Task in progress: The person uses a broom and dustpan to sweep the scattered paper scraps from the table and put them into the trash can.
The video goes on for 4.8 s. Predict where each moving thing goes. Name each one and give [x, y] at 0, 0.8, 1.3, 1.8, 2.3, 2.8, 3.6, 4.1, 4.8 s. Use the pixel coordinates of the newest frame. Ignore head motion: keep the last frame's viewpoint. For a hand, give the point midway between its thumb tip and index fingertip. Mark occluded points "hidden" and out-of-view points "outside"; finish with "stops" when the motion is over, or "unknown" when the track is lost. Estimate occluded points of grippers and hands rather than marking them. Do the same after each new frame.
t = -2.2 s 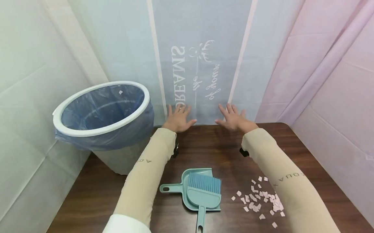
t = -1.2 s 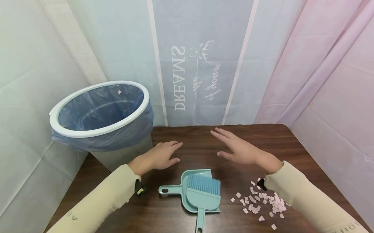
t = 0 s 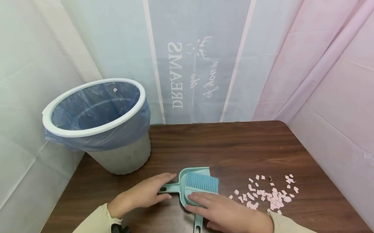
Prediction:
teal dustpan: [188, 185] [188, 186] [188, 186] [189, 190] [195, 189] stops
teal hand brush: [202, 191] [202, 193] [201, 192] [201, 182] [201, 170] [204, 168] [225, 160] [241, 180] [252, 203]
right hand: [197, 219] [200, 223] [196, 220] [199, 196] [204, 174] [208, 164] [230, 152] [245, 170] [254, 189]

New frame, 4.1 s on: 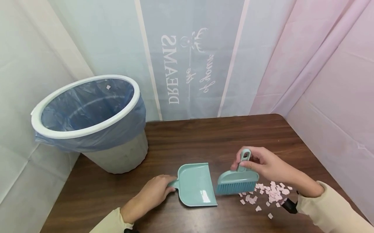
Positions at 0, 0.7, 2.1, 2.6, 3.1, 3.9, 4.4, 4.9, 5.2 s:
teal hand brush: [239, 177] [251, 199] [250, 161] [249, 166] [240, 171] [242, 168] [239, 164] [243, 166] [236, 162]
small pile of pink paper scraps: [250, 199] [250, 199] [250, 199] [240, 181] [233, 182] [228, 181] stops
right hand: [243, 166] [252, 185] [258, 151] [256, 160] [245, 161] [247, 156] [246, 152] [249, 155] [245, 152]

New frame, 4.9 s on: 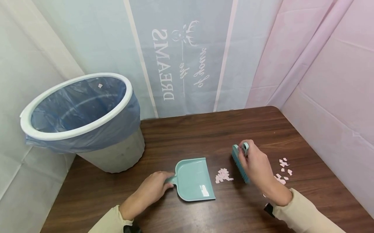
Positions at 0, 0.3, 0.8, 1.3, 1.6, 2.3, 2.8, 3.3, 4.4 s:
teal hand brush: [239, 159] [232, 156] [232, 151] [233, 160] [233, 163] [229, 154] [223, 163] [230, 161] [210, 169]
small pile of pink paper scraps: [223, 175] [223, 175] [223, 175] [223, 175] [223, 175] [219, 176] [219, 176] [219, 176] [207, 180]
right hand: [245, 148] [241, 145] [239, 146] [239, 151] [237, 152] [234, 148] [229, 160] [236, 156] [212, 160]

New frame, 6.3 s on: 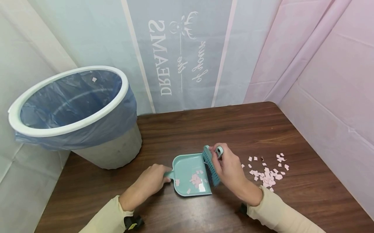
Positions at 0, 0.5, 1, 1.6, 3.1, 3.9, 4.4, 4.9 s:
teal dustpan: [188, 175] [187, 175] [187, 175] [187, 172] [152, 128] [68, 83] [55, 82] [44, 80]
teal hand brush: [212, 162] [222, 162] [246, 161] [250, 161] stops
small pile of pink paper scraps: [196, 179] [196, 179] [196, 179] [196, 176] [168, 132] [90, 83] [82, 90] [76, 96]
left hand: [174, 179] [173, 179] [173, 181] [173, 174] [122, 133] [24, 85] unknown
right hand: [216, 151] [229, 149] [258, 148] [264, 148] stops

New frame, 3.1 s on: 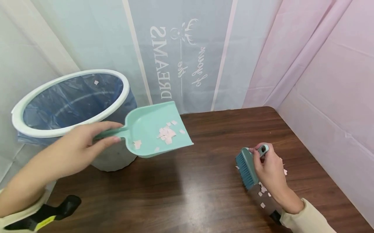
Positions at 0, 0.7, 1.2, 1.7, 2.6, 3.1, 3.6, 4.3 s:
teal dustpan: [152, 129] [71, 85] [59, 84] [48, 83] [53, 79] [50, 71] [49, 66] hidden
small pile of pink paper scraps: [167, 134] [92, 86] [85, 92] [78, 98] hidden hidden hidden hidden
left hand: [122, 134] [28, 86] unknown

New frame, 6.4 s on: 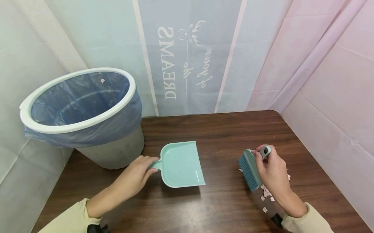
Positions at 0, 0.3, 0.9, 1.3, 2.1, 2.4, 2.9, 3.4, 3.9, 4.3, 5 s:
teal dustpan: [178, 165] [182, 174] [183, 178] stops
teal hand brush: [252, 166] [252, 166] [252, 166] [252, 165] [265, 166] [271, 165] [273, 172] [267, 175] [254, 173] [245, 171] [242, 157]
large pile of pink paper scraps: [266, 192] [266, 192] [266, 192] [266, 192] [266, 192] [266, 192] [266, 192] [260, 183] [249, 180] [239, 178] [227, 178]
left hand: [161, 168] [166, 176] [169, 180] stops
right hand: [263, 153] [263, 153] [263, 153] [263, 152] [274, 152] [282, 152] [286, 161] [276, 164] [262, 161] [253, 158] [253, 146]

